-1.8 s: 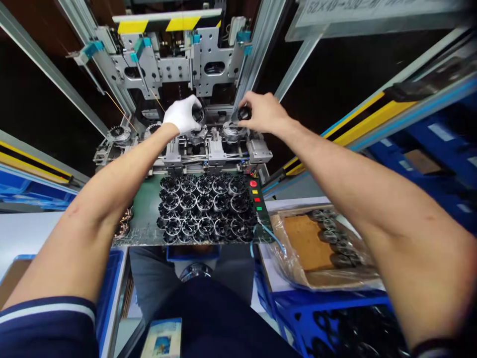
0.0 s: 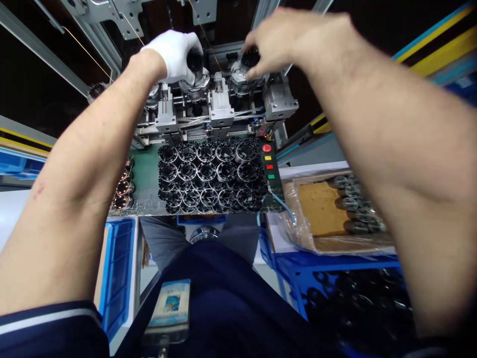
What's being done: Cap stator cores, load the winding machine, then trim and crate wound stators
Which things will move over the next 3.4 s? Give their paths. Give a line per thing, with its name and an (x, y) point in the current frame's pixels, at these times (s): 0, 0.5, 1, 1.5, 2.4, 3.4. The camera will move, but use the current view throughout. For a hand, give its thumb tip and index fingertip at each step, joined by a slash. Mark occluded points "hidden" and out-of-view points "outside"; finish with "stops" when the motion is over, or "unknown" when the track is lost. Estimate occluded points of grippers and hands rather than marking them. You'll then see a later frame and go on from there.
black-capped stator core: (195, 62) (194, 66) (194, 57) (198, 83) (186, 83) (186, 83)
black-capped stator core: (250, 59) (245, 72) (249, 67) (244, 71) (229, 75) (229, 75)
left hand: (208, 98)/(203, 58) (208, 93)/(201, 53) (199, 97)/(191, 58) (193, 107)/(194, 51) (105, 121)/(99, 86) (151, 76)/(142, 58)
right hand: (246, 88)/(238, 60) (238, 99)/(234, 69) (240, 95)/(239, 69) (240, 94)/(241, 64) (231, 95)/(233, 61) (184, 75)/(187, 50)

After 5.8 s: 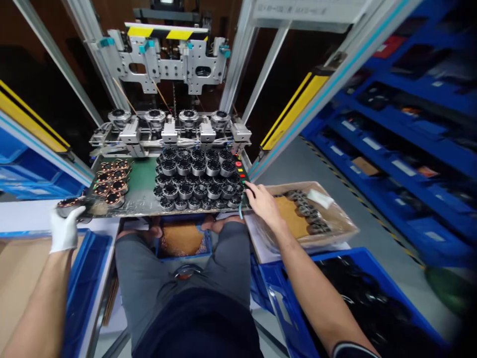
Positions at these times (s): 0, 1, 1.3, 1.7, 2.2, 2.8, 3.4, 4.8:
copper-wound stator: (71, 207) (165, 263) (166, 260) (181, 265) (170, 259) (171, 263) (169, 277) (191, 282)
left hand: (90, 199)/(80, 202) (180, 271)/(176, 255) (179, 261)/(176, 251) (191, 269)/(180, 245) (178, 263)/(182, 255) (186, 263)/(178, 243) (181, 278)/(177, 261) (196, 298)/(191, 288)
right hand: (244, 191)/(248, 186) (186, 263)/(178, 263) (184, 267)/(184, 278) (190, 264)/(196, 278) (188, 275)/(196, 290) (187, 271)/(190, 273) (195, 246)/(197, 247) (197, 274)/(205, 288)

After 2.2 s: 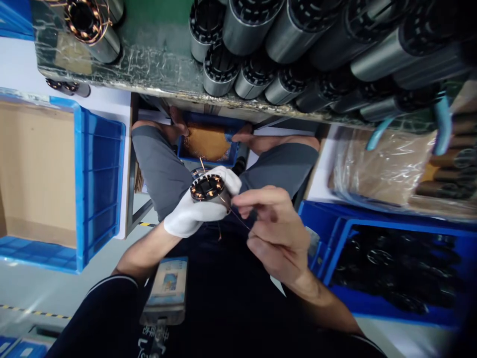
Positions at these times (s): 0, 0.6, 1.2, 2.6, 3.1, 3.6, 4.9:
copper-wound stator: (208, 189) (206, 189) (202, 207) (234, 219) (246, 218) (231, 211) hidden
copper-wound stator: (91, 28) (91, 28) (91, 28) hidden hidden hidden (143, 217)
left hand: (230, 212)/(230, 189) (231, 197)/(224, 165) (219, 212)/(219, 194) (241, 242)/(229, 219) (248, 220)/(246, 217) (237, 219)/(245, 213) unknown
right hand: (244, 231)/(252, 249) (235, 212)/(236, 211) (260, 179)/(265, 182) (252, 220)/(255, 233) (265, 243)/(268, 244) (264, 247)/(264, 238) (141, 221)/(143, 220)

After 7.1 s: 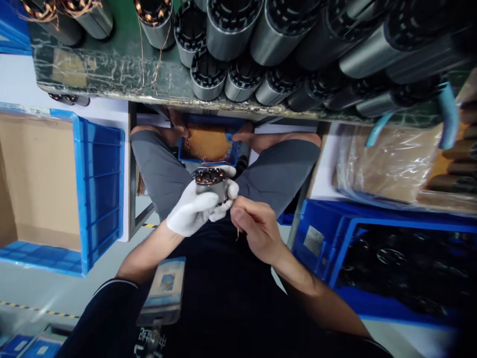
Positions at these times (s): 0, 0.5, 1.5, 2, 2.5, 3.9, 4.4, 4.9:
copper-wound stator: (211, 185) (204, 176) (204, 208) (217, 220) (231, 207) (180, 198) (151, 197) (165, 96)
copper-wound stator: (91, 14) (91, 14) (91, 14) (91, 14) (91, 14) (91, 14) (86, 34) (181, 234)
left hand: (224, 191)/(232, 175) (227, 179)/(218, 171) (225, 219)/(222, 202) (220, 216)/(225, 205) unknown
right hand: (231, 209)/(241, 229) (224, 226)/(236, 241) (241, 213)/(243, 216) (231, 211)/(218, 203) (244, 223)/(260, 234) (154, 138)/(144, 122) (76, 53)/(83, 56) (177, 255)/(180, 245)

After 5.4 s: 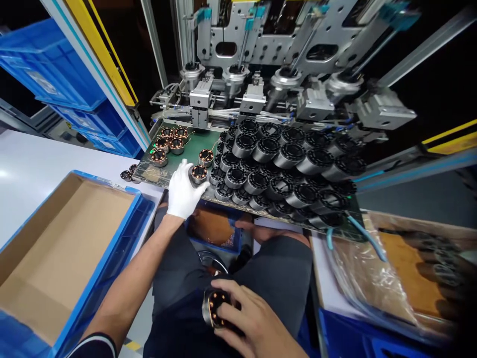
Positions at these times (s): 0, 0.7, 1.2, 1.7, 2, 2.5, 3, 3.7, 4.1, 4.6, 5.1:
copper-wound stator: (217, 307) (206, 256) (216, 262) (210, 252) (226, 263) (222, 259) (214, 275) (209, 279) (212, 281) (217, 280) (227, 300)
left hand: (203, 183)/(191, 165) (229, 280)/(214, 225) (235, 278)/(225, 253) (231, 264)/(217, 241) (238, 288)/(236, 257) (228, 263)/(228, 258) (236, 290)/(226, 251) (225, 291)/(223, 271) (215, 279)/(218, 269) (235, 295)/(230, 283) (237, 319)/(236, 310)
right hand: (221, 329)/(214, 320) (239, 268)/(225, 252) (250, 278)/(244, 290) (244, 291)/(238, 298) (238, 281)/(245, 313) (229, 304)/(240, 324) (231, 280)/(229, 271) (243, 274)/(245, 269) (234, 279)/(221, 254) (237, 286)/(250, 305) (235, 301)/(254, 327)

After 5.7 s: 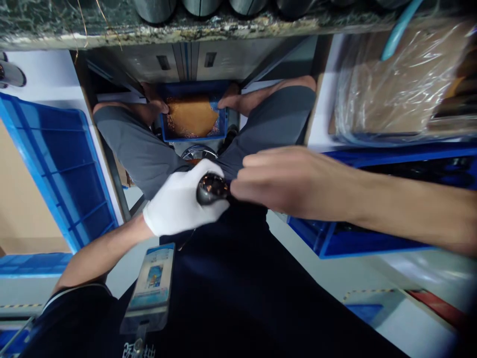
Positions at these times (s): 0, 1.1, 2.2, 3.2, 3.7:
copper-wound stator: (212, 189) (140, 184) outside outside hidden
copper-wound stator: hidden outside (188, 202) (173, 165) (171, 161)
left hand: (225, 192)/(222, 189) (134, 187)/(124, 172) (205, 246)/(200, 148) (204, 174)/(174, 144) (189, 167)/(195, 152)
right hand: (226, 193)/(253, 204) outside (194, 221)/(190, 210) (208, 185)/(208, 192) (216, 198)/(232, 214)

